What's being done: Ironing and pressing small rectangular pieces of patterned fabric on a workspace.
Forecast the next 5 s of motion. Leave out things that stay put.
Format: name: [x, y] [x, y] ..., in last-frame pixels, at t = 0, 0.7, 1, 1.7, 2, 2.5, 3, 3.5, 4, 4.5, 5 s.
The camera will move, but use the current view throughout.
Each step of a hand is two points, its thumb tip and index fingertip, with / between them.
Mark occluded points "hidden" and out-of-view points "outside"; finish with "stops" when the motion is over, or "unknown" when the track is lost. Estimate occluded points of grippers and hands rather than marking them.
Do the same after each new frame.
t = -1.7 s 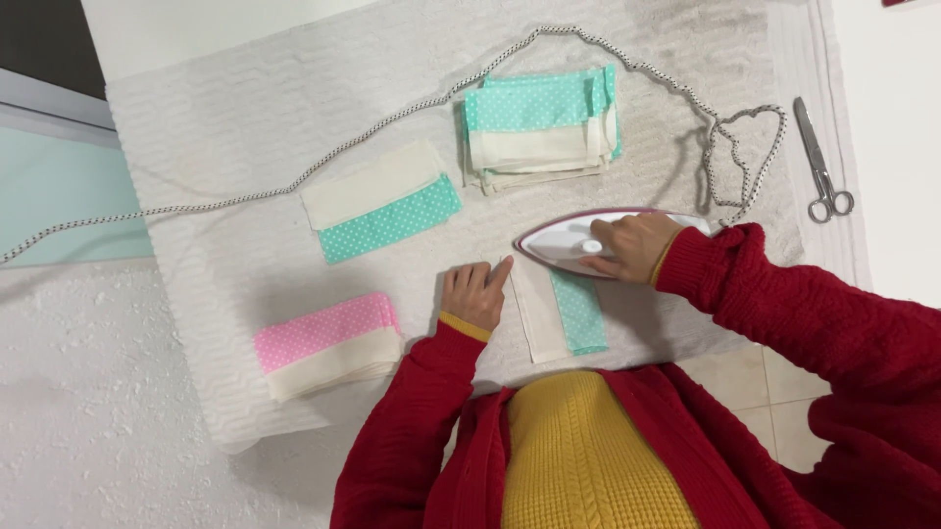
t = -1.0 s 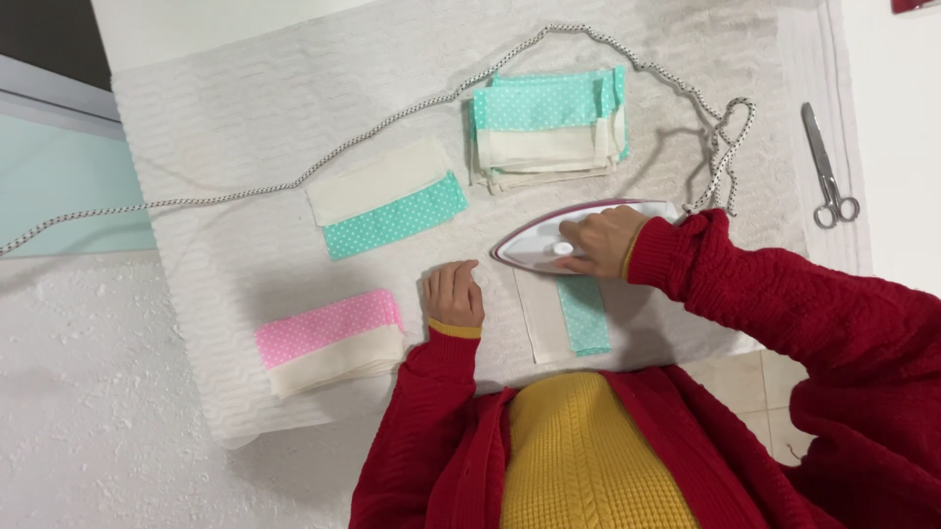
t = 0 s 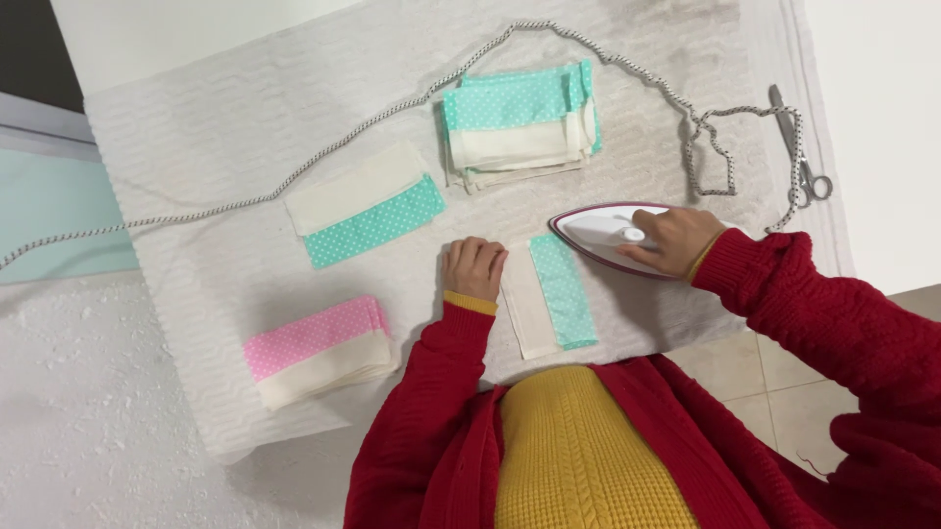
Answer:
white and maroon corded iron: [644, 240] [606, 236] [590, 240] [567, 241] [583, 245] [697, 238] [712, 235] stops
teal dotted and cream fabric piece: [545, 295] [545, 295] [545, 295] [545, 295] [545, 295] [545, 295] [540, 300] [485, 116] [493, 111] stops
teal dotted and cream fabric piece: [366, 206] [366, 206] [366, 206] [366, 206] [366, 206] [366, 206] [366, 206] [366, 206] [340, 158] [355, 181] [547, 264]
left hand: [505, 256]/[500, 250] [499, 254]/[486, 247] [493, 259]/[480, 249] [438, 268]/[432, 250] [460, 255]/[463, 247] [527, 253]/[522, 242] [517, 251]/[522, 245] [410, 108]/[396, 86] [421, 163]/[397, 157] [371, 199]/[367, 198] [560, 334]/[562, 313]
right hand: [621, 250]/[642, 227] [582, 256]/[604, 235] [563, 261]/[593, 242] [539, 267]/[566, 245] [551, 267]/[578, 246] [679, 242]/[702, 219] [552, 269]/[564, 221] [529, 109]/[532, 54] [506, 132]/[512, 88] [546, 228]/[545, 202] [612, 281]/[613, 255]

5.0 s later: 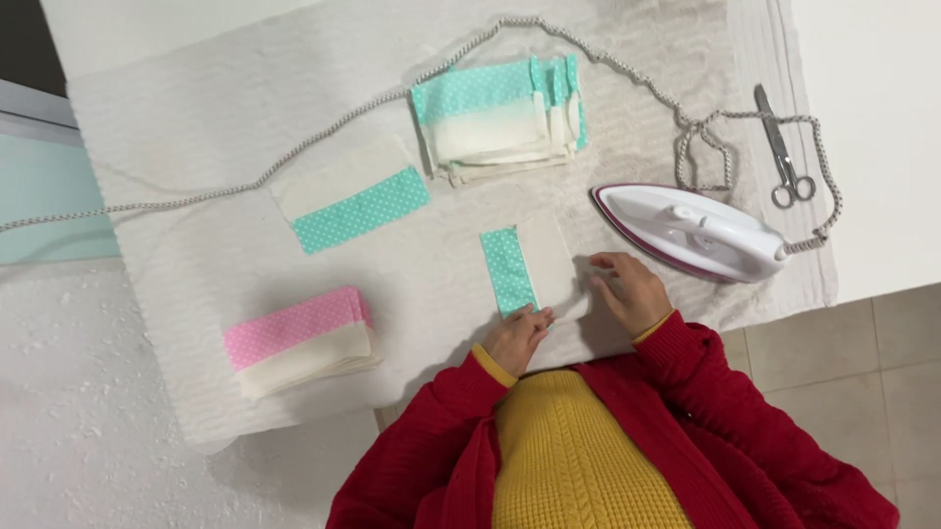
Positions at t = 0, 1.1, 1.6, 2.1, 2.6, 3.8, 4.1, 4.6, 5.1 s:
teal dotted and cream fabric piece: [529, 263] [537, 309] [537, 306] [539, 297] stops
left hand: [544, 334]/[546, 313] [523, 361]/[495, 321] [503, 261]/[483, 235] [516, 252]/[513, 242] [504, 220]/[500, 211] [504, 232]/[497, 226] [515, 251]/[505, 240] [491, 196]/[483, 176] [531, 259]/[514, 225]
right hand: [595, 281]/[595, 256] [571, 362]/[566, 351] [531, 250]/[534, 214] [539, 242]/[537, 216] stops

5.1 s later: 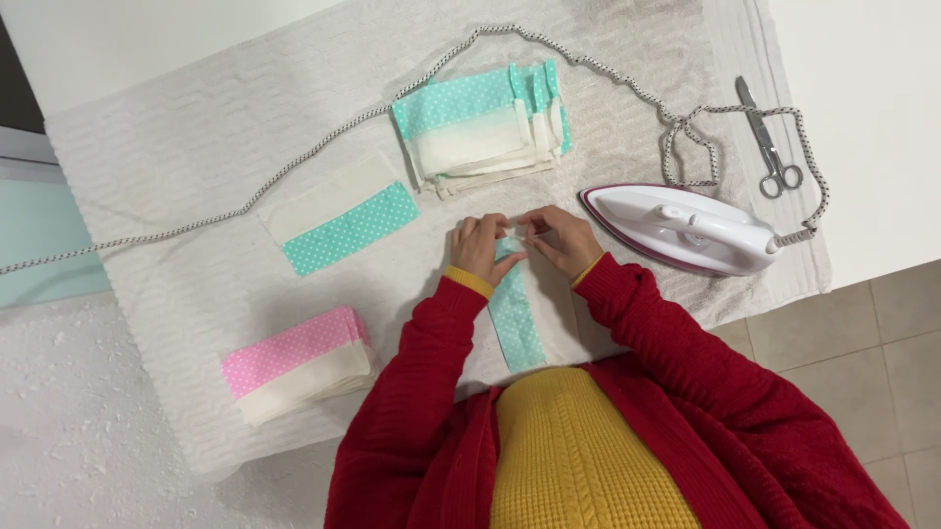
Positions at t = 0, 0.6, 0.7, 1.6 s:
metal scissors: [765, 143] [765, 143] [765, 143] [686, 298]
left hand: [522, 257]/[503, 224] [503, 241]/[503, 232] [501, 233]/[500, 225] [497, 210]/[492, 202]
right hand: [532, 242]/[524, 218] [819, 135]/[822, 132] [758, 169]/[772, 154] [704, 312]/[665, 259]

